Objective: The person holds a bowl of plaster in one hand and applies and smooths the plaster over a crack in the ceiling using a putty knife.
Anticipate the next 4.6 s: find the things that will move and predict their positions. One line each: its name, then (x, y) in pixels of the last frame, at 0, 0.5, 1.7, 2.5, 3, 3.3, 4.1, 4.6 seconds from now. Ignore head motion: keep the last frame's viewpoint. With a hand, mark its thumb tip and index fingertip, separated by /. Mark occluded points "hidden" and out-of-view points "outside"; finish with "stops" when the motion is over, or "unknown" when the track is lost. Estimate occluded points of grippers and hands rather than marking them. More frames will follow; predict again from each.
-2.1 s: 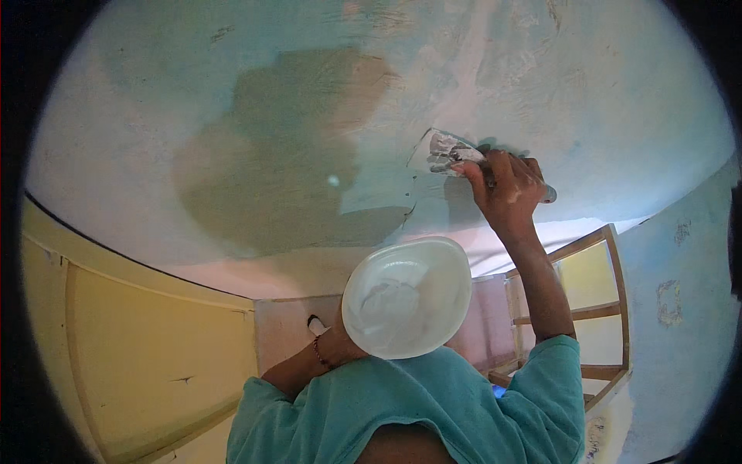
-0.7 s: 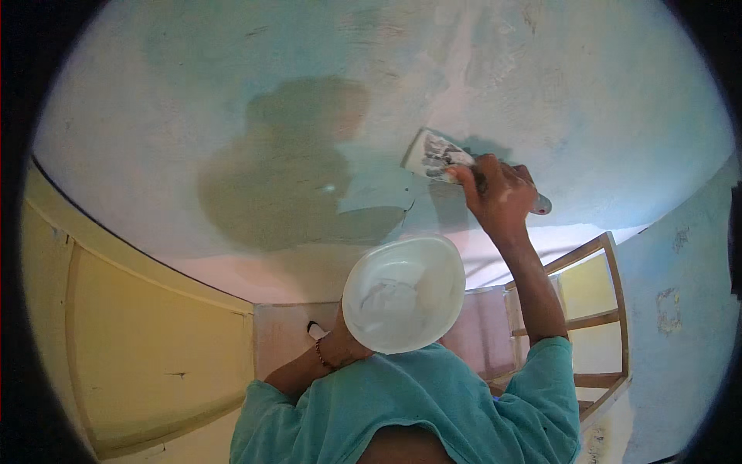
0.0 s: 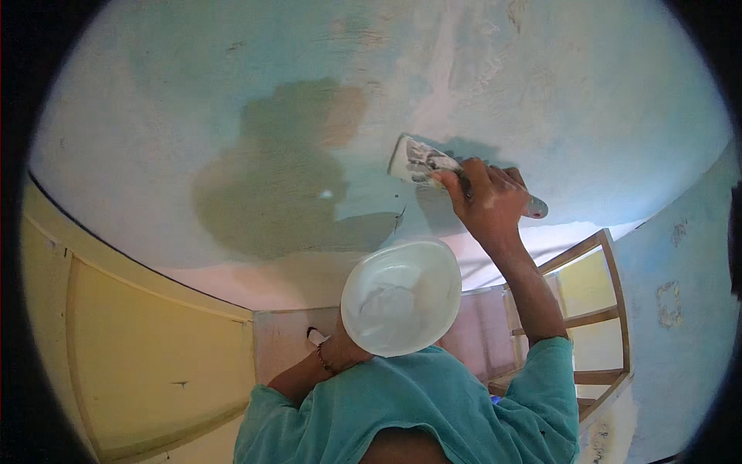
putty knife with grey handle: (441, 167) (449, 175) (444, 185) (428, 164) (420, 183) (413, 183) (420, 192) (419, 188)
right hand: (439, 173)/(467, 179) (445, 178)/(472, 185) (439, 186)/(462, 189) (423, 168)/(444, 177) (415, 184)/(435, 194) (405, 187)/(425, 194) (416, 197)/(433, 202) (415, 193)/(431, 197)

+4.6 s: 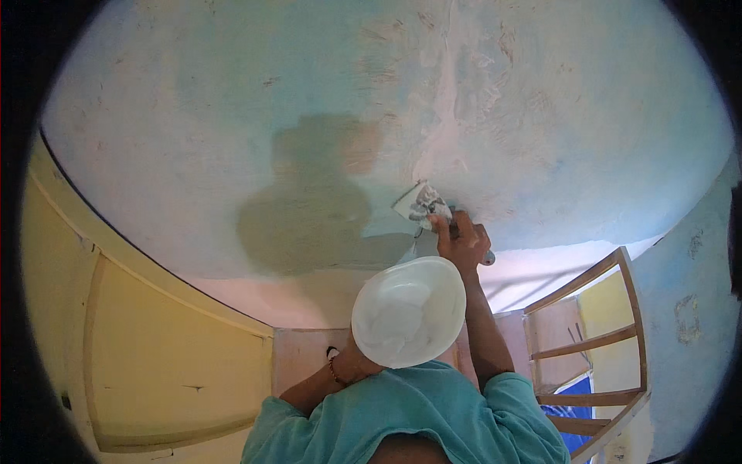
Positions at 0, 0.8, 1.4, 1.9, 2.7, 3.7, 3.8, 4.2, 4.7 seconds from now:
putty knife with grey handle: (436, 210) (470, 207) (468, 188) (483, 154) (449, 215) (454, 184) (454, 183) (471, 161) (458, 215)
right hand: (432, 215)/(447, 219) (467, 209)/(480, 222) (465, 187)/(476, 208) (480, 153)/(489, 179) (446, 218)/(448, 229) (451, 186)/(445, 203) (450, 184)/(445, 203) (467, 164)/(458, 186) (453, 224)/(454, 227)

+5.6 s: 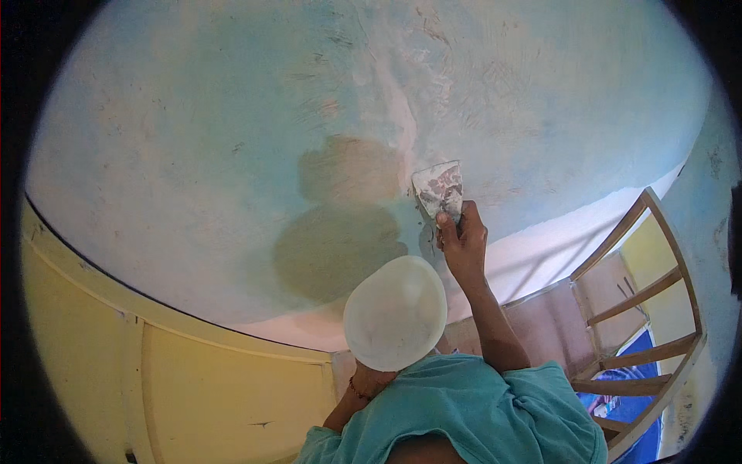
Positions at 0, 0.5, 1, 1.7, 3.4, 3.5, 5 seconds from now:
white plastic plaster bowl: hidden (391, 314) (392, 312) (402, 323) (425, 287) (425, 287) (413, 290)
putty knife with grey handle: (445, 204) (440, 186) (443, 154) (472, 241) (450, 194) (451, 194) (441, 215)
right hand: (438, 211)/(444, 217) (433, 193)/(437, 198) (435, 159)/(440, 169) (482, 239)/(468, 234) (472, 200)/(434, 191) (469, 202)/(435, 191) (443, 237)/(438, 205)

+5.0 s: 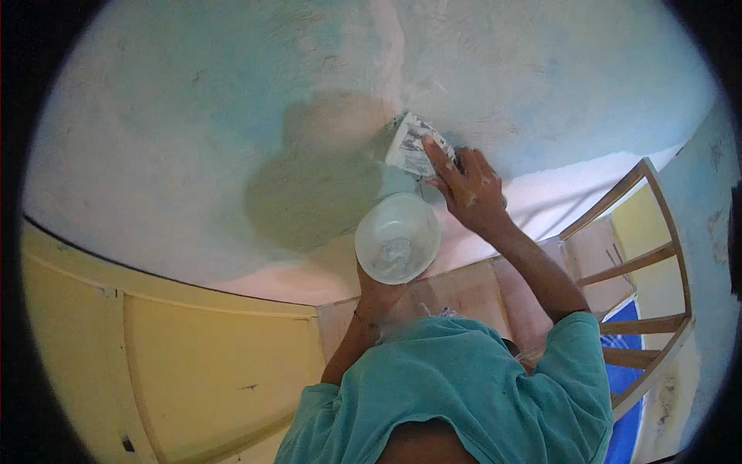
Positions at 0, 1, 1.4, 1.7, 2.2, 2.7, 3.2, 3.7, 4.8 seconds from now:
white plastic plaster bowl: (398, 239) (396, 246) (385, 249) (378, 257) (338, 270) (328, 282) (328, 282) (331, 286) (340, 285)
putty knife with grey handle: (430, 154) (453, 137) (449, 149) (434, 164) (408, 166) (384, 150) (379, 152) (385, 151) (404, 173)
left hand: (363, 239)/(395, 225) (360, 240)/(394, 233) (355, 245)/(390, 239) (348, 249)/(378, 246) (308, 262)/(340, 262) (308, 273)/(335, 269) (337, 306)/(336, 274) (345, 315)/(341, 280) (322, 273)/(349, 275)
right hand: (432, 180)/(427, 141) (459, 134)/(456, 150) (458, 148)/(448, 163) (434, 180)/(432, 177) (384, 186)/(417, 154) (356, 166)/(403, 145) (350, 173)/(397, 150) (357, 167)/(402, 147) (379, 192)/(415, 165)

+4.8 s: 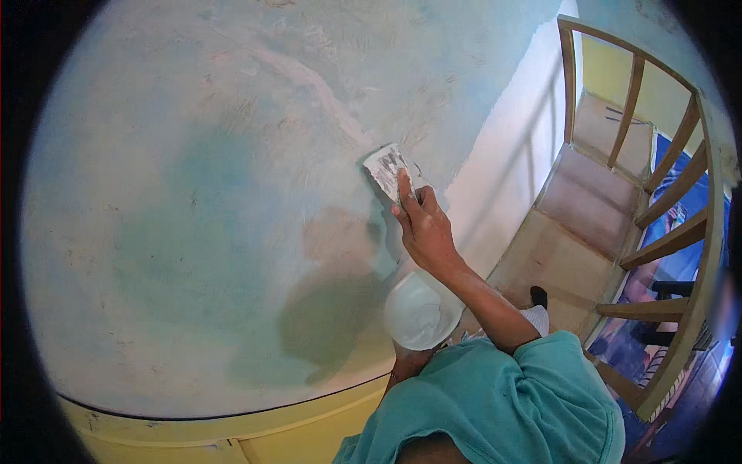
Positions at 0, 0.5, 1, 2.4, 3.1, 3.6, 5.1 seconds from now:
putty knife with grey handle: (397, 181) (391, 172) (384, 164) (401, 167) (401, 181) (398, 173) (420, 183)
left hand: (399, 311)/(423, 298) (419, 315)/(429, 300) (447, 327)/(437, 303) (396, 306)/(428, 291) (398, 308)/(432, 294) (417, 327)/(433, 312) (414, 322)/(431, 302)
right hand: (391, 209)/(399, 169) (388, 200)/(393, 159) (386, 196)/(388, 154) (403, 192)/(400, 154) (403, 204)/(402, 168) (394, 201)/(400, 165) (421, 189)/(423, 184)

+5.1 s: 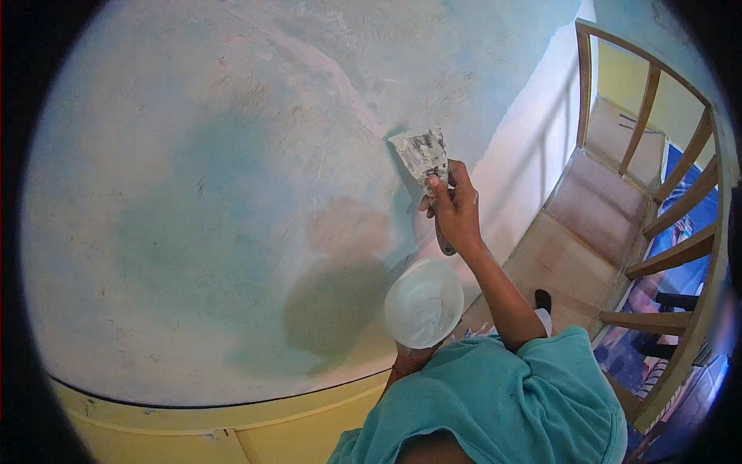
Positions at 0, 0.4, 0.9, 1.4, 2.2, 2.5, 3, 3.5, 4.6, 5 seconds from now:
putty knife with grey handle: (430, 169) (446, 161) (419, 160) (426, 156) (423, 158) (425, 154) (423, 152) stops
left hand: (417, 311)/(435, 292) (435, 314)/(439, 293) (439, 317)/(437, 292) (409, 307)/(434, 293) (412, 317)/(434, 299) (427, 319)/(434, 297) (407, 309)/(436, 297) (410, 315)/(436, 300) stops
right hand: (430, 175)/(433, 170) (447, 169)/(444, 149) (425, 189)/(423, 155) (426, 184)/(428, 151) (419, 186)/(420, 156) (420, 185)/(422, 154) (419, 182)/(421, 151) stops

